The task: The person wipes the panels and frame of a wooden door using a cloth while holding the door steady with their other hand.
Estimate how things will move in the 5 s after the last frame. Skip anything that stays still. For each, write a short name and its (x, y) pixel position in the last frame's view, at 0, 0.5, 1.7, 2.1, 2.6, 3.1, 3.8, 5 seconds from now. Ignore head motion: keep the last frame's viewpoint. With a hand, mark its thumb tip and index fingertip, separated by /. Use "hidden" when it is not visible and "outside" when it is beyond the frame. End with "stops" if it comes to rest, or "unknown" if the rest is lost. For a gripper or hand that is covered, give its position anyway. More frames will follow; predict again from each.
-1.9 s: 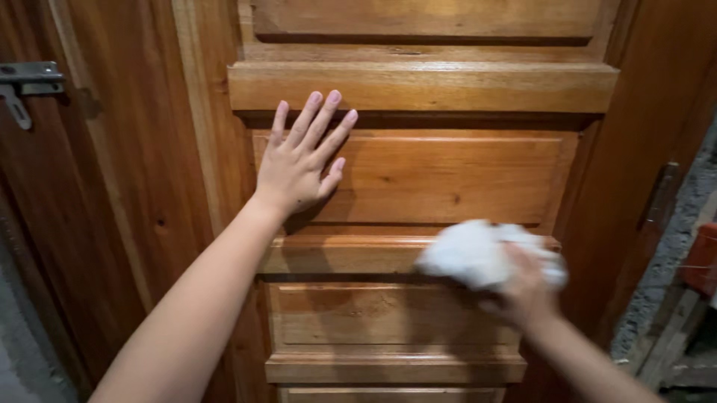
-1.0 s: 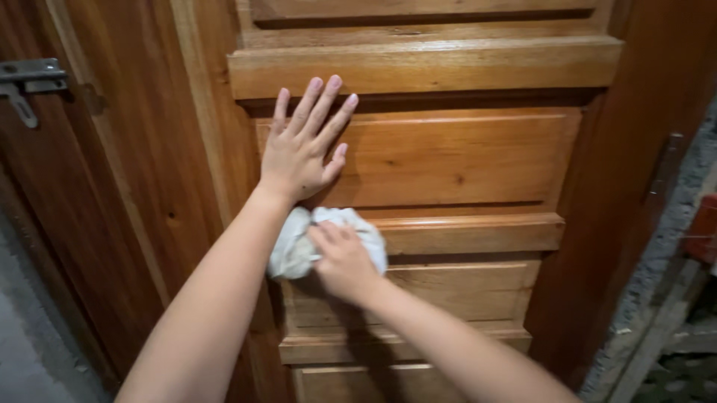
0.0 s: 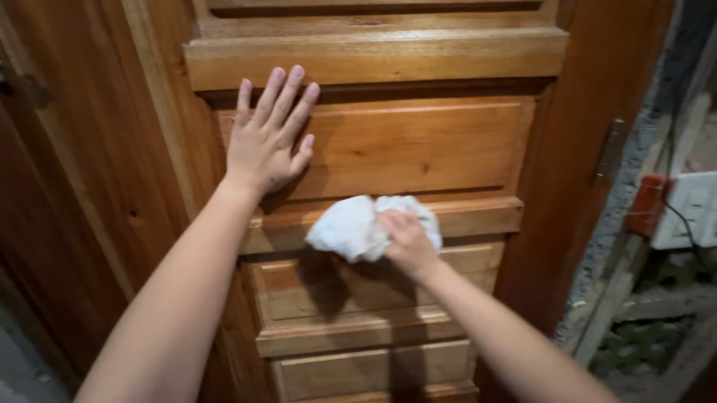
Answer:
white cleaning cloth: (365, 227) (610, 100) (559, 50) (565, 86) (590, 2) (564, 114) outside (536, 283)
left hand: (308, 137)/(313, 85) (410, 104)/(403, 44) (486, 107)/(495, 41) (484, 107)/(492, 42) (487, 102)/(499, 37) (494, 104)/(503, 39) (364, 63)/outside (432, 150)/(433, 98)
right hand: (381, 248)/(374, 234) (578, 121)/(577, 111) (545, 49)/outside (541, 106)/(608, 58) (563, 12)/outside (533, 133)/(597, 83) outside (517, 274)/(512, 256)

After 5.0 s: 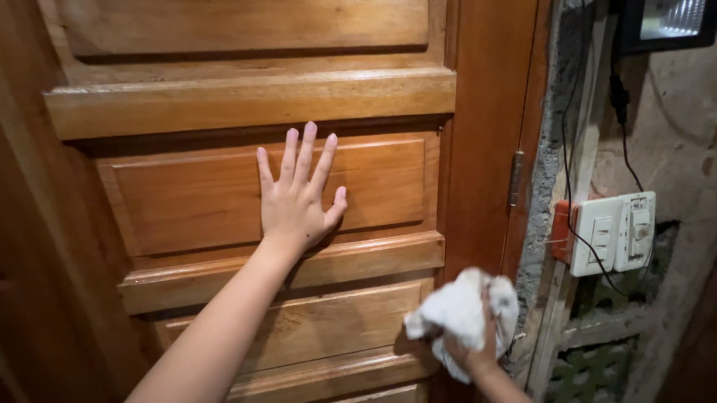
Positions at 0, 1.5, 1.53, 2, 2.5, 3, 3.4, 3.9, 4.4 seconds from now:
white cleaning cloth: (465, 317) (329, 318) (337, 316) (338, 318) (372, 314) (419, 358) (380, 382) outside (415, 370)
right hand: (447, 308)/(441, 289) (326, 348)/(319, 324) (338, 343)/(332, 318) (323, 348)/(333, 302) (357, 325)/(371, 293) (407, 370)/(410, 348) (368, 397)/(379, 370) outside (412, 397)/(412, 364)

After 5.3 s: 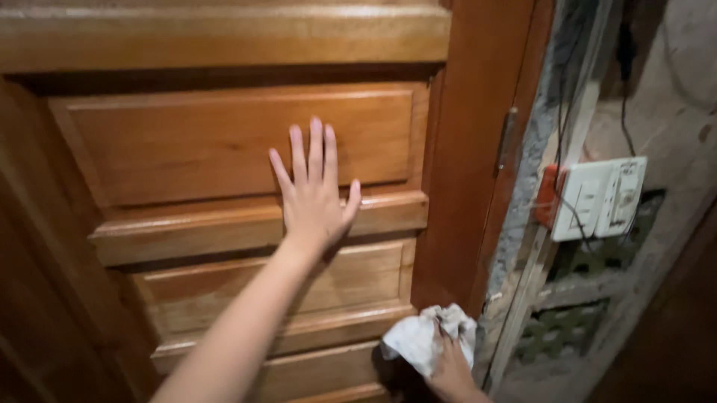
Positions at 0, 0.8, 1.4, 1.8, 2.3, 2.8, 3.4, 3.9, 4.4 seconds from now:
white cleaning cloth: (428, 338) (456, 183) (482, 213) (439, 308) (452, 150) (206, 214) (128, 370) outside (34, 381)
left hand: (356, 184)/(324, 129) (360, 190)/(328, 138) (361, 189)/(331, 138) (362, 189)/(332, 136) (292, 246)/(285, 201) (30, 321)/outside outside outside outside
right hand: (416, 361)/(416, 333) (433, 209)/(452, 174) (449, 143)/(465, 98) (416, 240)/(422, 207) (412, 170)/(441, 132) (176, 252)/(166, 222) (154, 336)/(129, 320) outside (1, 359)/outside

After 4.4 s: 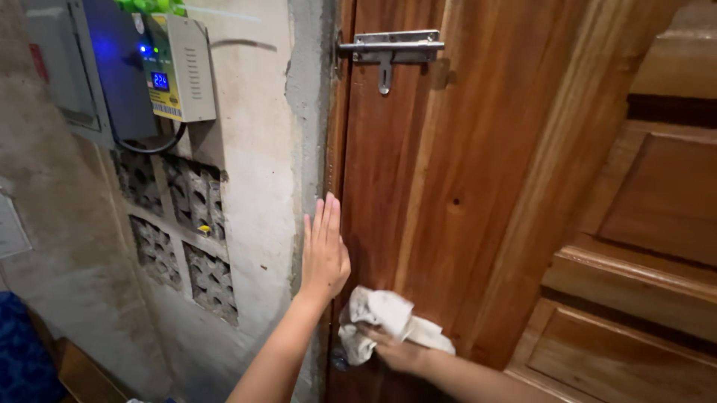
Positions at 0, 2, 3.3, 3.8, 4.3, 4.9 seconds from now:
white cleaning cloth: (387, 324) outside outside outside outside outside
left hand: (337, 242)/(333, 203) (399, 121)/(377, 64) outside outside outside outside
right hand: (372, 294)/(355, 276) outside outside unknown

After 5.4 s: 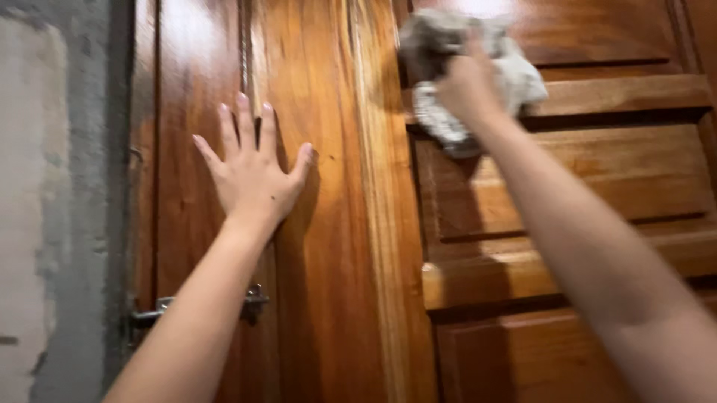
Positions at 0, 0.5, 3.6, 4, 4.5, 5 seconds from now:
white cleaning cloth: (468, 74) (424, 66) hidden (444, 105) (636, 137) (550, 202)
left hand: (305, 148)/(263, 104) (305, 148)/(263, 104) (397, 184)/(353, 144) (405, 200)/(367, 151) (433, 193)/(395, 155) (592, 236)/(549, 181)
right hand: (454, 83)/(450, 86) (408, 76)/(408, 89) unknown

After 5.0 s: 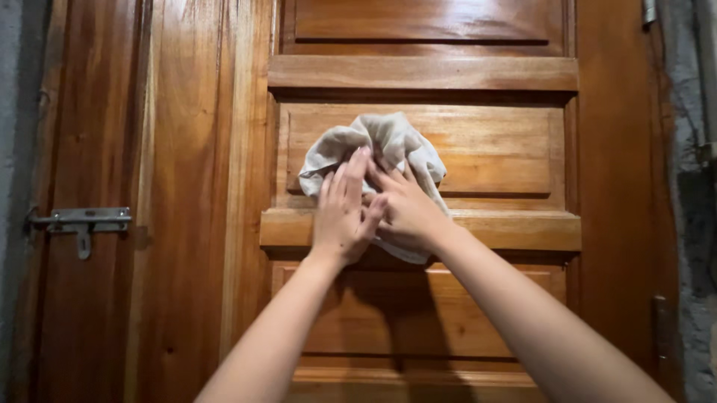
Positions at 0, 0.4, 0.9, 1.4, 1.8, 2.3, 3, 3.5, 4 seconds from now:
white cleaning cloth: (375, 168) (382, 165) (411, 164) (297, 135) (245, 107) (247, 213) (256, 230) (262, 153) (246, 321)
left hand: (391, 199)/(367, 147) (415, 188)/(369, 138) (431, 192)/(438, 143) (282, 143)/(301, 105) (248, 138)/(222, 81) (260, 223)/(226, 188) (261, 218)/(255, 184) (265, 132)/(256, 116) (253, 316)/(252, 283)
right hand: (367, 215)/(356, 194) (464, 155)/(476, 125) (451, 163)/(474, 125) (455, 160)/(474, 126) (456, 160)/(475, 126) (445, 173)/(448, 150) (318, 187)/(322, 149) (386, 162)/(402, 125) (386, 162)/(402, 127)

